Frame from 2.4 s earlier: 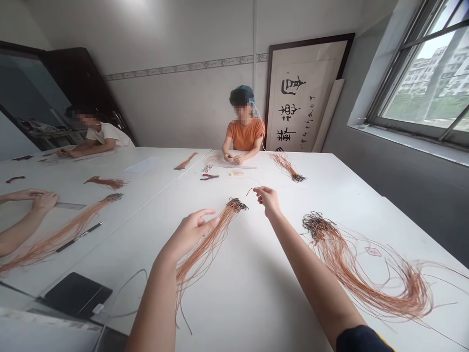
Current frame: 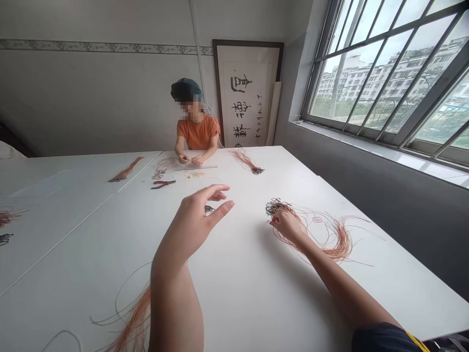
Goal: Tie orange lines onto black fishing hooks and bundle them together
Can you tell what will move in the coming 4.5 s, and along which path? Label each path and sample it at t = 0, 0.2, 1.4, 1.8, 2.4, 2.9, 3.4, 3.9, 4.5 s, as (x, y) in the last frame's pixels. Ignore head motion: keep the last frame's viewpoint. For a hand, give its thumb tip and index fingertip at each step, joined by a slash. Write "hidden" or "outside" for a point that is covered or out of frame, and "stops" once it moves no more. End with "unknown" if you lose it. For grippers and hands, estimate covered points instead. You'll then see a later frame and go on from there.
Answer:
black fishing hook with orange line: hidden (273, 213) (235, 191) (238, 195) (236, 196) (236, 181) (232, 184) (216, 183) (235, 190)
left hand: (235, 199)/(231, 191) (241, 205)/(238, 205) (238, 197)/(235, 196) (234, 197)/(235, 199) (234, 196)/(237, 195) (239, 191)/(238, 189) (236, 182)/(237, 187) (218, 179)/(219, 184) (237, 187)/(237, 198)
right hand: (268, 219)/(271, 220) (270, 214)/(273, 216) (234, 188)/(238, 195) (240, 195)/(242, 202) (241, 197)/(241, 203) (245, 185)/(244, 194) (241, 191)/(236, 197) (226, 212)/(228, 218) (238, 200)/(234, 207)

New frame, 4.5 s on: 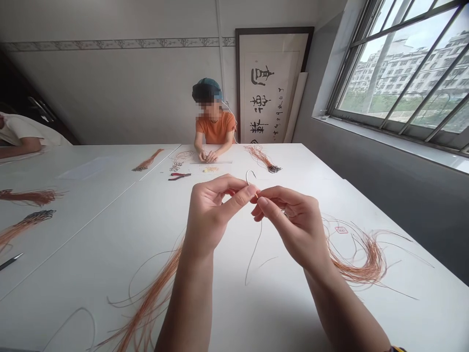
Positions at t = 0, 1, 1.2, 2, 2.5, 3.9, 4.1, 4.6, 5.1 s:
black fishing hook with orange line: (253, 190) (260, 195) (261, 195) (264, 197) (265, 199) (266, 199) (266, 199) (269, 201) (270, 201)
left hand: (256, 187)/(255, 199) (264, 191)/(263, 203) (265, 193)/(268, 205) (269, 195)/(272, 202) (274, 195)/(276, 204) (273, 197)/(276, 203) (272, 197)/(276, 205) (276, 197)/(280, 209) (276, 199)/(280, 207)
right hand: (257, 202)/(250, 210) (264, 209)/(260, 224) (265, 210)/(260, 227) (267, 211)/(259, 231) (268, 217)/(262, 235) (270, 214)/(266, 232) (270, 215)/(266, 233) (272, 217)/(269, 235) (273, 220)/(272, 239)

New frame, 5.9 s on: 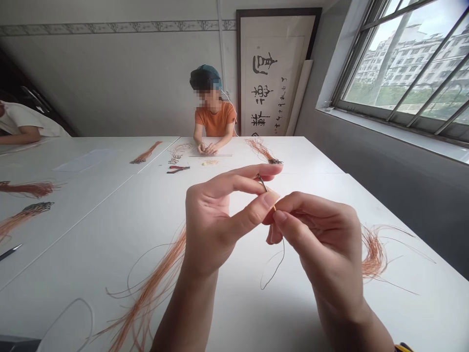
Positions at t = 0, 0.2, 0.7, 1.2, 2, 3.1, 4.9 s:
black fishing hook with orange line: (269, 196) (268, 195) (269, 195) (269, 195) (271, 196) (270, 196) (182, 176)
left hand: (276, 195)/(281, 204) (276, 196)/(281, 205) (276, 195)/(281, 203) (276, 196)/(281, 206) (279, 196)/(279, 207) (280, 198)/(280, 207) (178, 162)/(176, 167)
right hand: (273, 217)/(271, 236) (273, 218)/(271, 238) (272, 213)/(271, 235) (272, 212)/(273, 237) (273, 217)/(275, 242) (272, 217)/(277, 245) unknown

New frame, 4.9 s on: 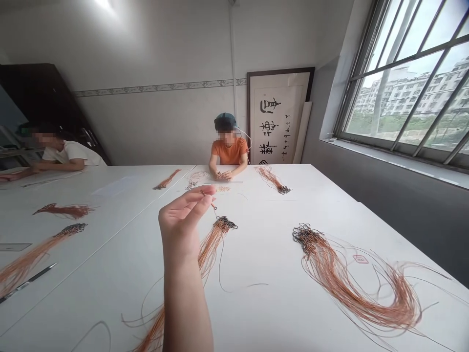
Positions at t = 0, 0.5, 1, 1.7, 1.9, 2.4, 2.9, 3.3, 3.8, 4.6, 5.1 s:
black fishing hook with orange line: (214, 205) (223, 209) (221, 207) (266, 221) (267, 221) (271, 220) (272, 221) (274, 218) (274, 217) (278, 218) (280, 220)
left hand: (212, 195)/(211, 199) (223, 199)/(223, 203) (221, 199)/(221, 200) (267, 213)/(264, 219) (269, 213)/(265, 218) (272, 213)/(272, 219) (274, 214)/(275, 221) (277, 218)/(280, 224) (280, 216)/(283, 222) (283, 218)/(287, 224) (286, 218)/(286, 227)

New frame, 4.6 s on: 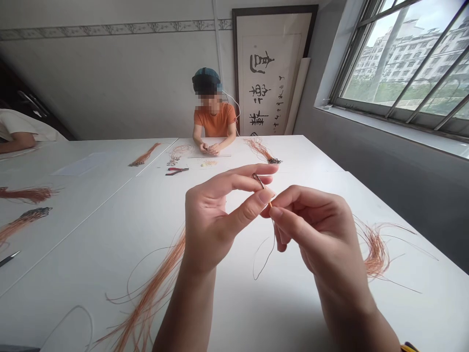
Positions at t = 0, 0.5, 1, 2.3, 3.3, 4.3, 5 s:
right hand: (266, 209)/(270, 227) (268, 211)/(273, 231) (269, 210)/(274, 232) (269, 211)/(277, 239) stops

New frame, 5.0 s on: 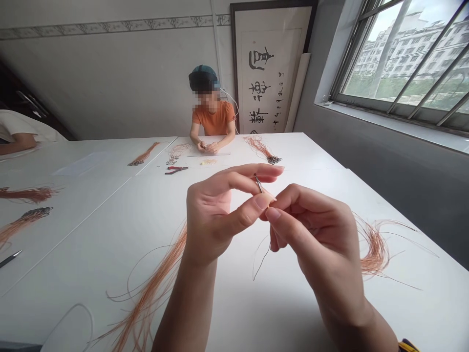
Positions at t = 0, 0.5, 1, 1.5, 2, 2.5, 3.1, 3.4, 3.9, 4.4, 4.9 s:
black fishing hook with orange line: (263, 196) (263, 196) (256, 196) (261, 188) (238, 180) (211, 201) (216, 200) hidden hidden hidden hidden
left hand: (272, 198)/(272, 206) (271, 199)/(273, 205) (264, 188)/(259, 199) (270, 187)/(266, 199) (203, 213)/(207, 206) (160, 285)/(163, 277) (138, 270)/(138, 249) (188, 221)/(182, 228) (215, 194)/(202, 202) (225, 196)/(220, 196) (228, 199)/(222, 196)
right hand: (265, 208)/(274, 238) (264, 207)/(274, 237) (277, 183)/(277, 202) (264, 184)/(266, 194) (242, 171)/(244, 182) (209, 197)/(212, 196) (215, 197)/(218, 196) (256, 195)/(259, 196) (289, 203)/(292, 203) (289, 202)/(292, 202) (290, 200)/(295, 200)

